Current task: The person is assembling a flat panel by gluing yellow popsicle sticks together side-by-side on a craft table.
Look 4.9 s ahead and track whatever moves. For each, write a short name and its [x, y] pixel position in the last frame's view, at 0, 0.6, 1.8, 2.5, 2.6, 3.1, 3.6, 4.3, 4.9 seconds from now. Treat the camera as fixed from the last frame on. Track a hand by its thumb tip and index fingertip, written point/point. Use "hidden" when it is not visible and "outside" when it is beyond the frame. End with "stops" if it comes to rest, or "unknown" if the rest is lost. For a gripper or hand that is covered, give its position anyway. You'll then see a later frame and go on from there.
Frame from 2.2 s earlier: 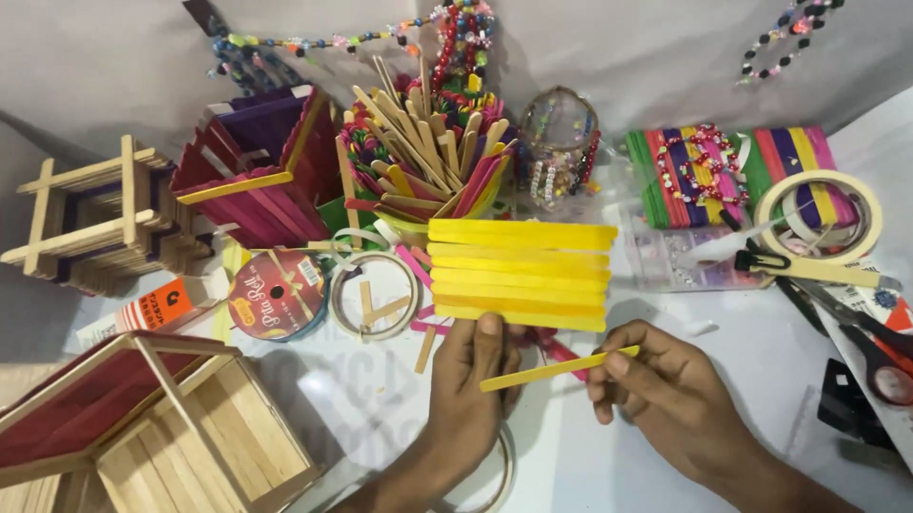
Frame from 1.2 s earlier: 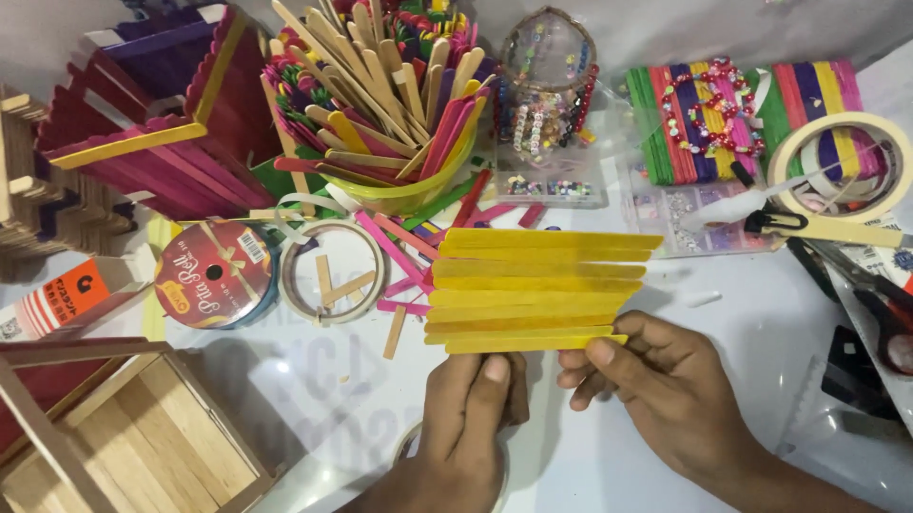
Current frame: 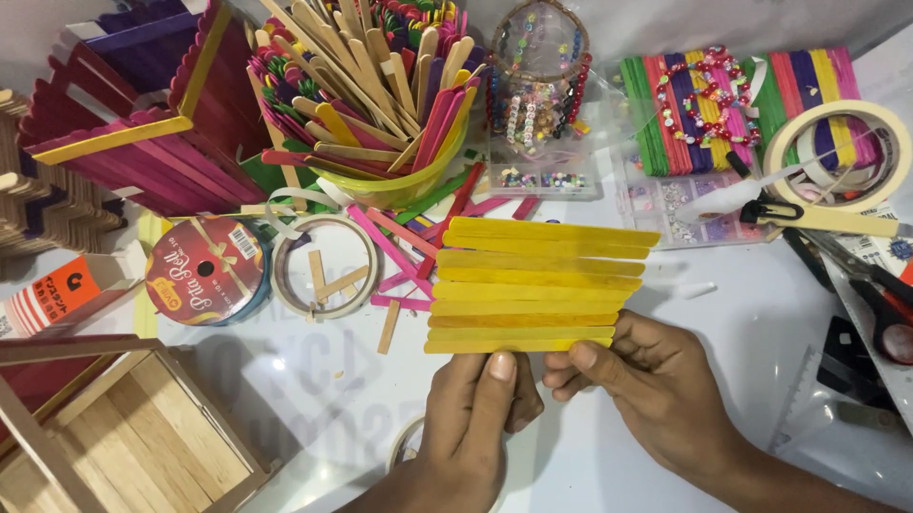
yellow popsicle stick panel: [536, 284] [529, 282] [526, 284] [526, 282] [526, 282] [528, 283] [531, 291] [545, 308] [550, 313]
yellow popsicle stick: [518, 345] [509, 340] [508, 342] [510, 341] [510, 341] [510, 342] [514, 348] [541, 365] [550, 370]
left hand: [500, 355]/[524, 393] [493, 341]/[506, 396] [505, 344]/[501, 395] [505, 346]/[509, 390] [508, 347]/[511, 389] [510, 347]/[516, 390] [509, 346]/[516, 415] [535, 354]/[559, 398] [541, 356]/[565, 391]
right hand: [582, 351]/[560, 346] [571, 356]/[548, 343] [565, 357]/[546, 356] [566, 355]/[547, 357] [567, 353]/[551, 352] [567, 356]/[548, 358] [568, 358]/[549, 350] [582, 356]/[567, 374] [589, 358]/[570, 363]

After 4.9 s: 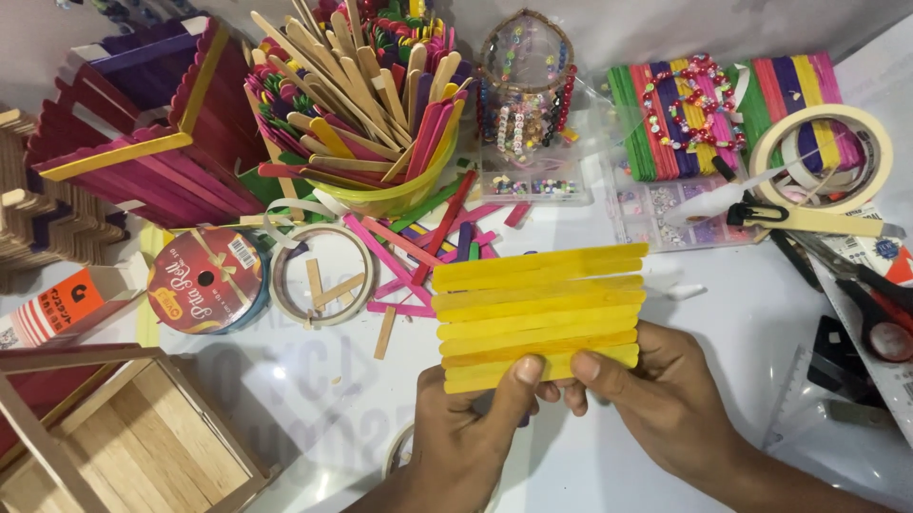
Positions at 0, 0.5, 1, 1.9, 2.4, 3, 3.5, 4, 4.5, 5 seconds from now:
yellow popsicle stick panel: [539, 318] [538, 316] [408, 225] [504, 377] [560, 466] [560, 454] [556, 450] [548, 431] [511, 386] [439, 238]
yellow popsicle stick: [541, 373] [540, 374] [448, 287] [495, 421] [522, 500] [522, 494] [521, 491] [519, 476] [505, 438] [468, 298]
dark yellow popsicle stick: hidden hidden hidden hidden hidden hidden [444, 251] [483, 241] [478, 255] [514, 248]
thin white tape roll: [437, 469] [437, 469] [440, 482] [726, 394] stops
green popsicle stick: hidden hidden [466, 315] [466, 315] [466, 315] [429, 296] [429, 288] [399, 303] stops
purple popsicle stick: hidden hidden hidden [451, 293] [451, 293] [415, 278] [409, 284] [395, 293] stops
red popsicle stick: [444, 228] [444, 228] [444, 228] [444, 228] [444, 228] [444, 228] [444, 228] [461, 242] [469, 246] hidden
left hand: [530, 359]/[555, 393] [529, 356]/[551, 382] [427, 282]/[467, 309] outside [529, 499]/outside [532, 492]/[533, 506] [531, 487]/[537, 500] [522, 472]/[528, 493] [498, 432]/[518, 447] [449, 295]/[492, 327]
right hand: [578, 360]/[560, 366] [595, 345]/[570, 359] outside/[463, 507] [763, 382]/[722, 343] [485, 286]/[467, 255] [494, 293]/[495, 266] [493, 275]/[502, 261] [538, 254]/[533, 239] [523, 284]/[520, 261] [542, 264]/[545, 250]

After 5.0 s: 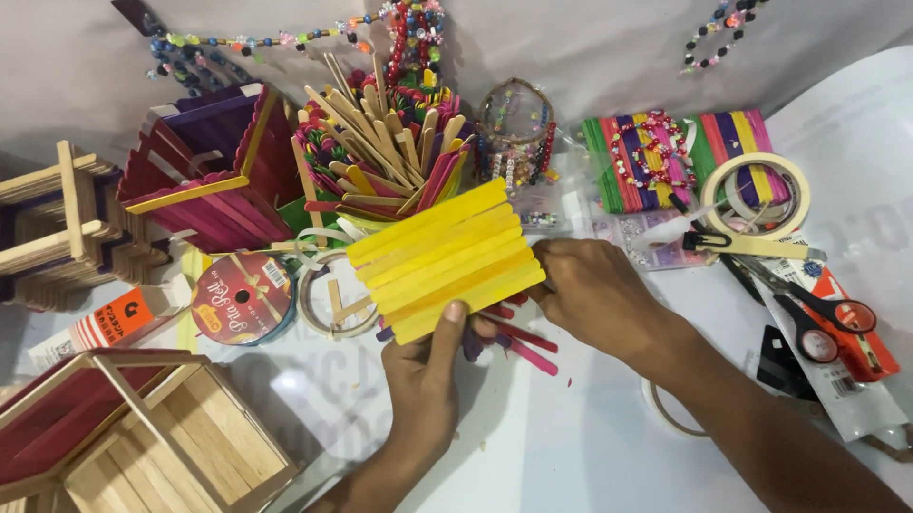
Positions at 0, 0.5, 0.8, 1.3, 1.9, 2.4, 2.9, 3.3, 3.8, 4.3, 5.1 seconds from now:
yellow popsicle stick panel: [447, 261] [413, 256] [409, 253] [434, 255] [504, 237] [484, 244] [521, 255] [535, 272] [545, 259] [533, 268] [528, 259]
yellow popsicle stick: [471, 309] [444, 294] [440, 293] [456, 294] [507, 282] [488, 286] [514, 302] hidden hidden hidden hidden
dark yellow popsicle stick: [506, 269] [541, 261] [517, 273] [589, 203] [527, 332] [522, 333] [512, 327] [509, 324] [519, 307] [513, 320] [512, 314]
plain wooden popsicle stick: hidden [525, 239] hidden hidden hidden hidden hidden hidden [473, 242] stops
left hand: [456, 306]/[490, 333] [427, 297]/[457, 330] [418, 297]/[455, 347] [442, 293]/[472, 313] [493, 281]/[499, 288] [466, 293]/[482, 289] [494, 310]/[507, 318] [494, 322]/[504, 336] [503, 311]/[517, 318] [500, 336]/[505, 337] [501, 312]/[507, 324]
right hand: [530, 283]/[532, 271] [580, 283]/[576, 258] [552, 291]/[546, 272] [642, 245]/[638, 232] [574, 327]/[573, 323] [567, 333]/[564, 332] [567, 329]/[554, 312] [553, 334]/[547, 340] [562, 325]/[556, 315] [556, 333]/[550, 321] [557, 331]/[548, 312]

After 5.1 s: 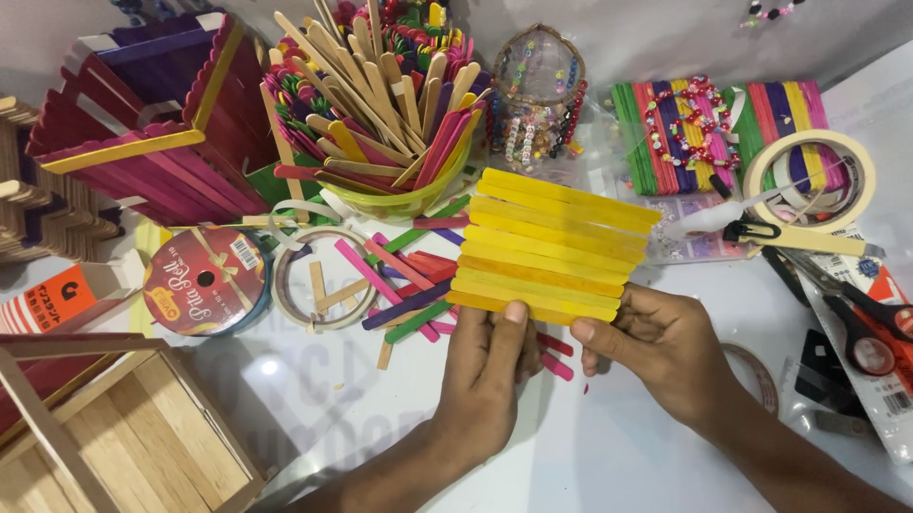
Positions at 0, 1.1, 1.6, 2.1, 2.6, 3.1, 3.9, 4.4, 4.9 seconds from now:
yellow popsicle stick panel: [549, 247] [551, 256] [569, 260] [582, 264] [585, 263] [591, 263] [545, 245] [552, 256] [568, 253]
dark yellow popsicle stick: [528, 311] [531, 320] [548, 327] [548, 329] [551, 327] [554, 325] [525, 308] [532, 312] [558, 313]
left hand: [517, 309]/[522, 324] [531, 308]/[542, 334] [552, 319]/[564, 326] [542, 319]/[555, 321] [551, 325]/[539, 324] [553, 321]/[546, 320] [521, 299]/[522, 289] [529, 299]/[530, 287] [530, 299]/[541, 320]
right hand: [578, 332]/[567, 308] [582, 336]/[563, 330] [591, 329]/[587, 349] [588, 336]/[581, 348] [577, 341]/[571, 335] [580, 337]/[579, 342] [734, 254]/[733, 201] [494, 118]/[486, 93] [469, 107]/[464, 85]

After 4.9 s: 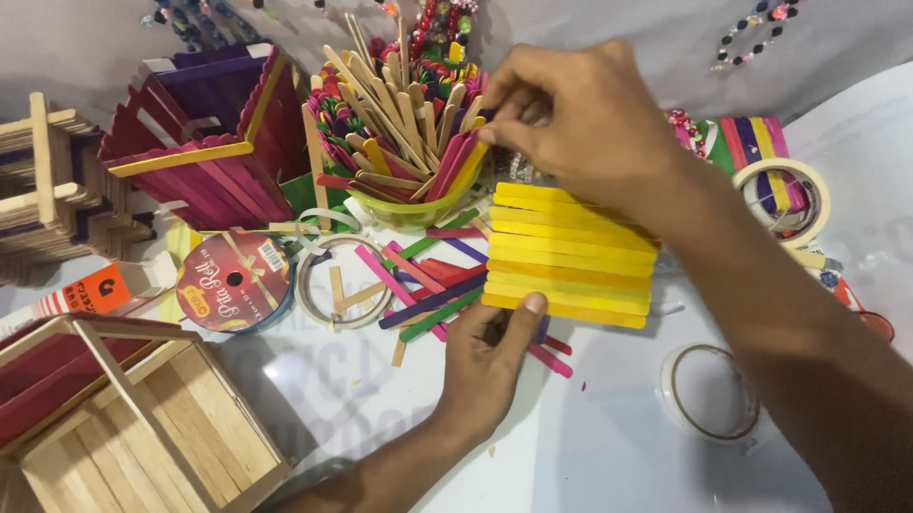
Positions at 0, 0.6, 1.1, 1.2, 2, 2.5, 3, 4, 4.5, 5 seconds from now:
yellow popsicle stick panel: [571, 258] [532, 211] [527, 204] [531, 209] [556, 235] [557, 243] [553, 242] [558, 242] stops
dark yellow popsicle stick: [562, 311] [548, 271] [541, 265] [543, 267] [565, 291] hidden hidden hidden hidden hidden
yellow popsicle stick: [468, 170] [687, 256] [549, 317] stops
left hand: [538, 298]/[547, 319] [520, 280]/[531, 318] [522, 281]/[538, 278] [531, 285]/[542, 283] [550, 325]/[553, 304] [552, 319]/[556, 302] [555, 324]/[558, 304] [555, 325]/[557, 305] [556, 326]/[556, 309] [557, 318]/[558, 309]
right hand: [488, 130]/[484, 112] [891, 255]/[784, 241] [609, 314]/[607, 309] [614, 316]/[609, 314] [613, 310]/[593, 283] [608, 312]/[591, 285] [610, 309]/[592, 287] [609, 315]/[590, 289] [612, 314]/[603, 299] [611, 314]/[601, 296]

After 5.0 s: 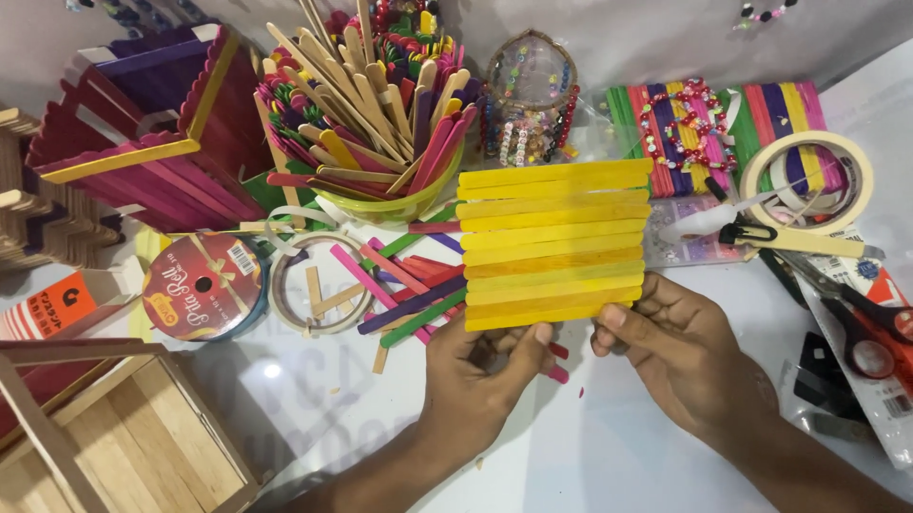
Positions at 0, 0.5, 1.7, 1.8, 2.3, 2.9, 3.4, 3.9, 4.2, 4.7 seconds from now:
yellow popsicle stick panel: [553, 245] [559, 251] [551, 246] [551, 246] [555, 272] [555, 275] [556, 285] [563, 291] [566, 281] [556, 266]
yellow popsicle stick: [548, 316] [550, 322] [538, 317] [537, 317] [543, 336] [533, 341] [532, 353] [537, 359] [553, 352] [580, 331]
left hand: [545, 328]/[547, 317] [547, 331]/[549, 325] [531, 315]/[525, 327] [530, 316]/[526, 326] [548, 323]/[556, 319] [538, 318]/[542, 328] [535, 316]/[542, 316] [543, 323]/[550, 300] [543, 329]/[549, 315] [552, 327]/[561, 304]
right hand: [611, 316]/[601, 295] [609, 319]/[585, 309] [606, 321]/[577, 320] [604, 321]/[577, 320] [599, 328]/[584, 326] [597, 334]/[582, 322] [605, 324]/[584, 312] [609, 326]/[586, 322] [600, 333]/[587, 307] [576, 351]/[559, 324]

